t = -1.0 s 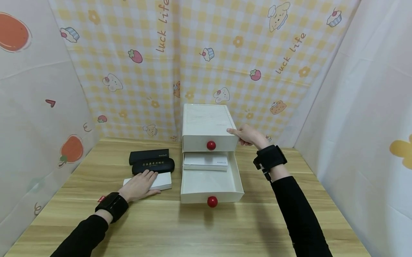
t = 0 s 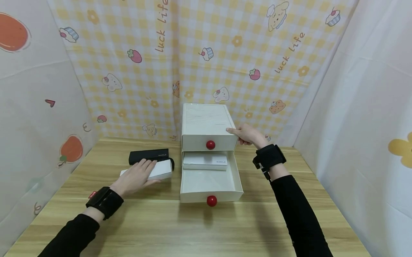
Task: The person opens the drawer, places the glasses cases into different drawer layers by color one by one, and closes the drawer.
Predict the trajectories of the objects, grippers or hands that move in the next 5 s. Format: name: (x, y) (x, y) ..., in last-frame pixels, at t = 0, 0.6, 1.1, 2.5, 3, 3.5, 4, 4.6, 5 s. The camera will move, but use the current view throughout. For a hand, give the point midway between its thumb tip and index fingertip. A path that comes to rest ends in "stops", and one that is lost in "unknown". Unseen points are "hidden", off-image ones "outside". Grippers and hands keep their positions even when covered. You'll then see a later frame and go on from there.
white rectangular glasses case: (148, 171) (164, 165) (192, 169) (208, 177) (208, 177) (208, 175) (208, 175) (208, 175) hidden
white drawer with red knob: (210, 183) (210, 183) (210, 183) (210, 183) (210, 183) (210, 188) (210, 186) (209, 166) (208, 160)
left hand: (154, 173) (173, 167) (201, 172) (216, 177) (220, 184) (216, 203) (214, 198) (211, 175) (208, 166)

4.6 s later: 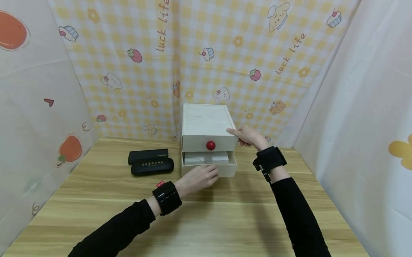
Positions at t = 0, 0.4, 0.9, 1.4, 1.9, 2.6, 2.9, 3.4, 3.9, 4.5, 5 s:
white drawer with red knob: (209, 166) (208, 160) stops
left hand: (211, 175) (209, 166) (207, 163) (208, 163) (208, 162) (209, 176) (206, 175) (205, 175) (205, 175) (205, 173) (205, 177)

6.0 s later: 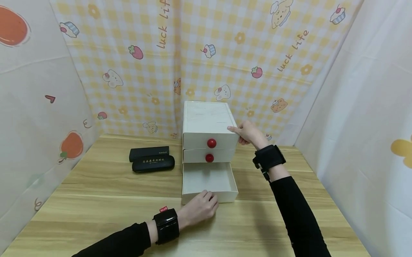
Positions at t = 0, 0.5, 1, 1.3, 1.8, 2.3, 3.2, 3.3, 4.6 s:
left hand: (211, 203) (213, 208) (213, 213) (210, 207) (178, 165) (163, 163) (161, 167) stops

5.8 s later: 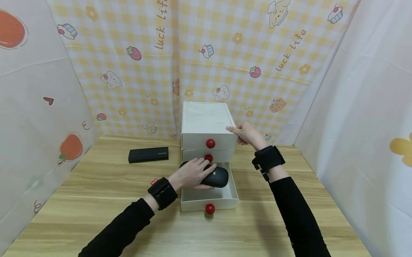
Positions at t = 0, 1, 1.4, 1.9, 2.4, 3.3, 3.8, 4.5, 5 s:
black rectangular glasses case: (149, 154) (149, 154) (149, 154) (149, 154) (148, 155) (151, 157) (149, 158) (150, 164) (171, 174)
left hand: (212, 178) (214, 178) (213, 178) (203, 173) (161, 153) (156, 156) (153, 157) (154, 165) (177, 177)

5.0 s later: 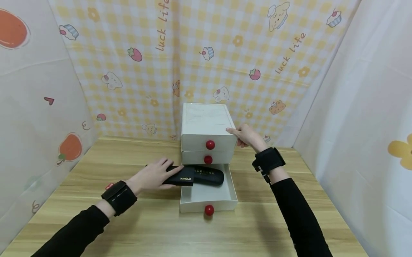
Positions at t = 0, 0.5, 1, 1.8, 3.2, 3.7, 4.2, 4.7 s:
black rectangular glasses case: (171, 175) (190, 183) (202, 186) (208, 188) (204, 183) stops
left hand: (176, 178) (196, 187) (209, 189) (215, 189) (218, 203) (212, 213) (211, 210) (210, 197)

